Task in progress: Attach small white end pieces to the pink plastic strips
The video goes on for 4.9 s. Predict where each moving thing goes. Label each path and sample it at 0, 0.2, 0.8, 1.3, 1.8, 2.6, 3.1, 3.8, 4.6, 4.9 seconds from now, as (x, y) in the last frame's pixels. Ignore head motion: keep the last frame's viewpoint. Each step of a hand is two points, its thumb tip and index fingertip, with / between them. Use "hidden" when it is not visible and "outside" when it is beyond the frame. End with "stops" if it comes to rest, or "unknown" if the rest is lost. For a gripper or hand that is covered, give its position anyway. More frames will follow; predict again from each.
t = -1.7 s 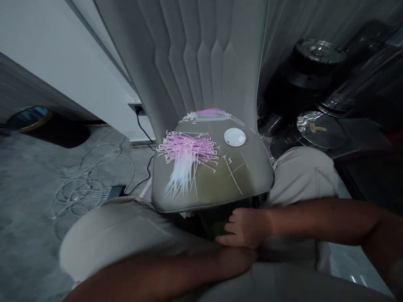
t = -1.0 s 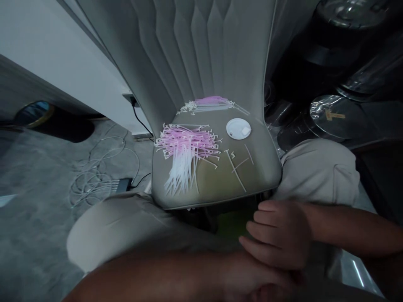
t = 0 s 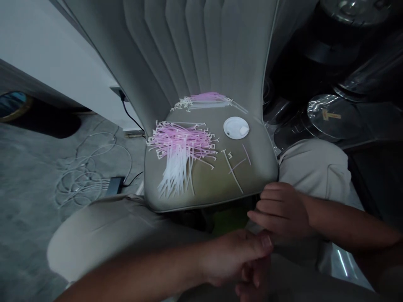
white plastic strip with T-shaped end: (233, 172) (233, 172) (233, 172) (233, 172) (233, 172) (233, 172) (233, 172) (234, 176) (240, 180) (240, 177)
pink plastic strip: (247, 155) (247, 155) (247, 155) (247, 155) (247, 155) (247, 155) (247, 155) (247, 143) (245, 161) (246, 156)
left hand: (266, 240)/(254, 284) (270, 238)/(256, 279) (251, 209)/(254, 245) (258, 229)/(267, 264) (252, 213)/(258, 246) (241, 185)/(234, 185) (226, 155)/(220, 154) (228, 153)/(224, 152) (239, 158)/(236, 158) (239, 157)/(237, 156)
right hand: (257, 239)/(248, 218) (261, 237)/(253, 212) (249, 228)/(250, 200) (251, 233)/(251, 206) (249, 227)/(248, 202) (244, 160)/(254, 159) (247, 162)/(255, 161) (252, 153)/(253, 152) (249, 164)/(249, 162) (247, 160)/(250, 157)

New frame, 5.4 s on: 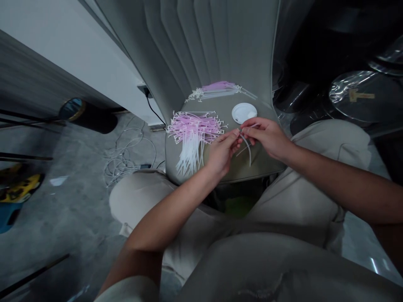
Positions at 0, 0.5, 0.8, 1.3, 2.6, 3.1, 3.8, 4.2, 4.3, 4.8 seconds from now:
white plastic strip with T-shaped end: (248, 148) (248, 148) (244, 150) (241, 152) (237, 163) (242, 169) (244, 165) (244, 161) (245, 162) (244, 165)
pink plastic strip: (248, 128) (247, 128) (250, 123) (251, 123) (250, 146) (254, 131) (261, 139) (269, 131) (269, 131) (260, 135)
left hand: (239, 131)/(240, 133) (239, 133)/(240, 134) (239, 133)/(240, 134) (236, 130)/(235, 132) (238, 148)/(232, 163) (244, 156)/(240, 168) (247, 159)/(241, 160) (248, 154)/(254, 155) (246, 149)/(252, 152) (236, 139)/(243, 144)
right hand: (241, 129)/(241, 128) (244, 124)/(242, 128) (239, 132)/(237, 131) (246, 130)/(245, 133) (242, 161)/(243, 161) (242, 140)/(244, 144) (245, 150)/(241, 148) (252, 142)/(248, 141) (252, 141)/(248, 140) (247, 139)/(243, 133)

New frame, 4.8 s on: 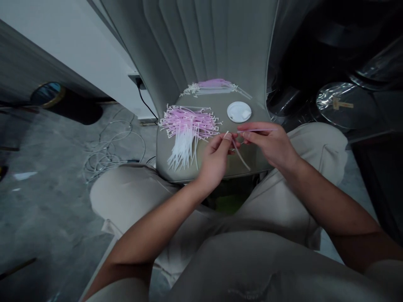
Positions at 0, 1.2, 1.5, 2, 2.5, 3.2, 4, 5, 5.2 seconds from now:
white plastic strip with T-shaped end: (239, 154) (234, 143) (235, 144) (235, 143) (235, 147) (246, 176) (243, 161) (228, 146) hidden
pink plastic strip: (254, 131) (244, 142) hidden hidden hidden hidden (237, 150) (238, 142) (239, 141)
left hand: (231, 134)/(237, 139) (235, 144)/(236, 146) (236, 147)/(238, 147) (237, 145)/(244, 143) (236, 148)/(234, 154) (238, 151)/(231, 163) (230, 141)/(236, 149) (226, 141)/(228, 156) (229, 145)/(230, 157)
right hand: (241, 134)/(238, 128) (241, 147)/(237, 142) (241, 146)/(238, 146) (236, 160)/(235, 161) (236, 165)/(236, 167) (239, 172)/(238, 174) (244, 155)/(243, 156) (238, 147)/(239, 149) (236, 149)/(236, 153)

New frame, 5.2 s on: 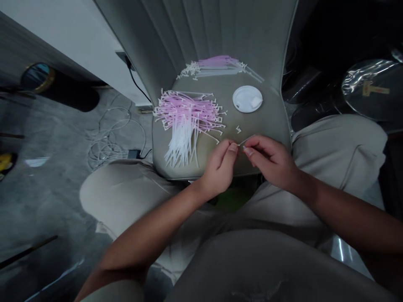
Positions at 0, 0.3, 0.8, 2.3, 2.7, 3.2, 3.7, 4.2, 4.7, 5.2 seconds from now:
left hand: (235, 144)/(235, 159) (237, 142)/(237, 152) (233, 140)/(234, 149) (233, 141)/(235, 149) (233, 141)/(235, 150) (233, 141)/(234, 150) stops
right hand: (244, 150)/(244, 154) (242, 146)/(242, 152) (239, 140)/(237, 143) (238, 146)/(235, 149) stops

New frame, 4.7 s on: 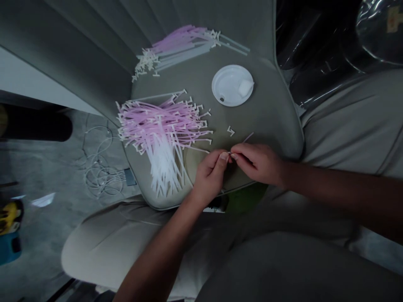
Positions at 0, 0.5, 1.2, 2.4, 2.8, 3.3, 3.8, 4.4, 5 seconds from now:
left hand: (226, 154)/(230, 163) (227, 154)/(230, 164) (233, 156)/(233, 167) (228, 154)/(228, 170) (230, 155)/(225, 173) (234, 155)/(226, 171) (229, 153)/(225, 172) (231, 152)/(222, 172) (232, 151)/(224, 170)
right hand: (234, 157)/(231, 161) (234, 156)/(231, 161) (239, 158)/(239, 163) (233, 156)/(233, 160) (235, 157)/(235, 161) (236, 156)/(237, 162) (237, 155)/(235, 157) stops

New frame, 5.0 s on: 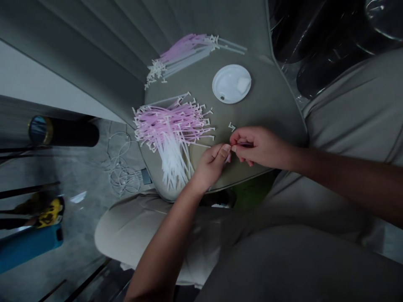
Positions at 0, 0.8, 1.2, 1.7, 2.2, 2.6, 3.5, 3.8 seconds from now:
white plastic strip with T-shaped end: hidden (227, 164) (228, 165) (230, 164) (230, 164) (231, 157) (284, 146) (286, 145)
left hand: (232, 144)/(226, 163) (224, 141)/(222, 159) (227, 141)/(224, 159) (228, 140)/(225, 159) (230, 140)/(226, 158) (228, 140)/(227, 157) (241, 146)/(237, 144) (232, 149)/(228, 149)
right hand: (234, 150)/(234, 150) (232, 149)/(233, 148) (232, 149)/(233, 148) (234, 149)/(234, 148) (233, 148)/(235, 148) (230, 145)/(231, 145) (274, 107)/(275, 111) (273, 114)/(273, 111)

